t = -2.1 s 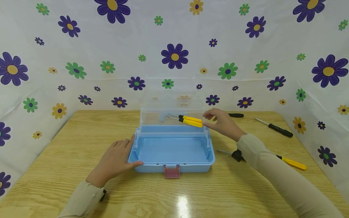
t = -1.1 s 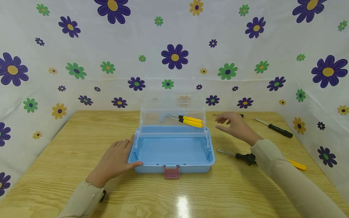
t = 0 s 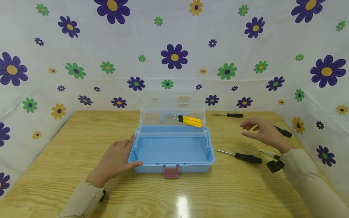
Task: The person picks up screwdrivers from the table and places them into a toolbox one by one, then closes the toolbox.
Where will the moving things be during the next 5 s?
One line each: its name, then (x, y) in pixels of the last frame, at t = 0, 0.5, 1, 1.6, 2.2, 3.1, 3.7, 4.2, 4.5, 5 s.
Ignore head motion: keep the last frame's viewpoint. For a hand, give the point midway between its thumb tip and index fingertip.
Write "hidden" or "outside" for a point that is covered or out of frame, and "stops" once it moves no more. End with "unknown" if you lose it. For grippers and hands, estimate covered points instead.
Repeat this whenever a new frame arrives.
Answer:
yellow-handled screwdriver: (277, 157) (277, 157) (277, 157) (277, 157) (277, 157) (277, 157) (286, 158) stops
right hand: (231, 129) (243, 132) (252, 138) (260, 144) (267, 150) (273, 154) (277, 157) (280, 159) (280, 161) (277, 160)

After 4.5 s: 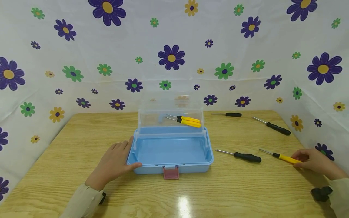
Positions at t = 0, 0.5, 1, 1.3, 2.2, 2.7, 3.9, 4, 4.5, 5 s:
yellow-handled screwdriver: (281, 157) (281, 156) (280, 155) (278, 154) (275, 152) (274, 149) (267, 137) (266, 137) (260, 133) (254, 128)
right hand: (279, 159) (276, 159) (276, 157) (274, 155) (273, 153) (271, 151) (264, 140) (263, 140) (258, 135) (251, 132)

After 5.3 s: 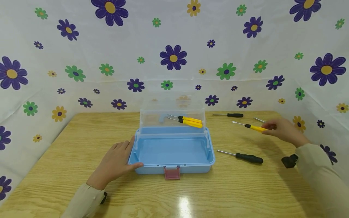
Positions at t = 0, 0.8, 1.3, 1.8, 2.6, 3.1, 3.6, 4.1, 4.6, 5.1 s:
yellow-handled screwdriver: (252, 127) (243, 121) (237, 118) (231, 116) (219, 117) (211, 117) (204, 118) (197, 119) (192, 119) (190, 119)
right hand: (250, 130) (242, 124) (237, 121) (231, 119) (220, 119) (212, 119) (206, 119) (199, 120) (194, 120) (191, 121)

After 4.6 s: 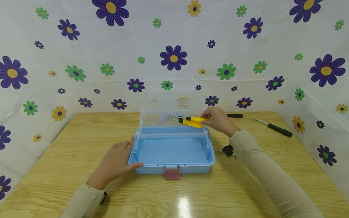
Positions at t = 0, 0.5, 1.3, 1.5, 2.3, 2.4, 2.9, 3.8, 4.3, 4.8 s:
yellow-handled screwdriver: (193, 119) (190, 119) (187, 120) (187, 120) (185, 121) stops
right hand: (194, 120) (192, 121) (188, 122) (189, 122) (189, 122) (189, 122) (192, 120) (213, 117) (220, 115) (221, 112)

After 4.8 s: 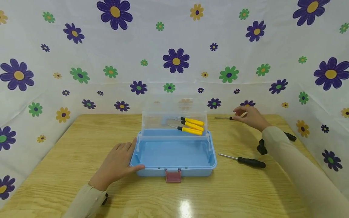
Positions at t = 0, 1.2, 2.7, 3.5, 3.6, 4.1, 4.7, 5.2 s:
right hand: (224, 115) (226, 116) (229, 120) stops

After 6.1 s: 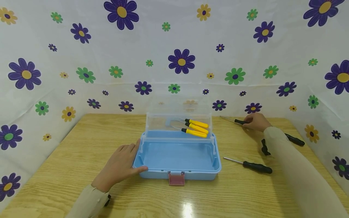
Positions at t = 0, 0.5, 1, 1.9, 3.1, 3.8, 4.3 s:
small black screwdriver: (236, 121) (237, 121) (239, 118) (239, 113) (231, 104) (215, 106) (205, 111)
right hand: (234, 124) (236, 123) (237, 121) (238, 116) (232, 109) (217, 109) (207, 113)

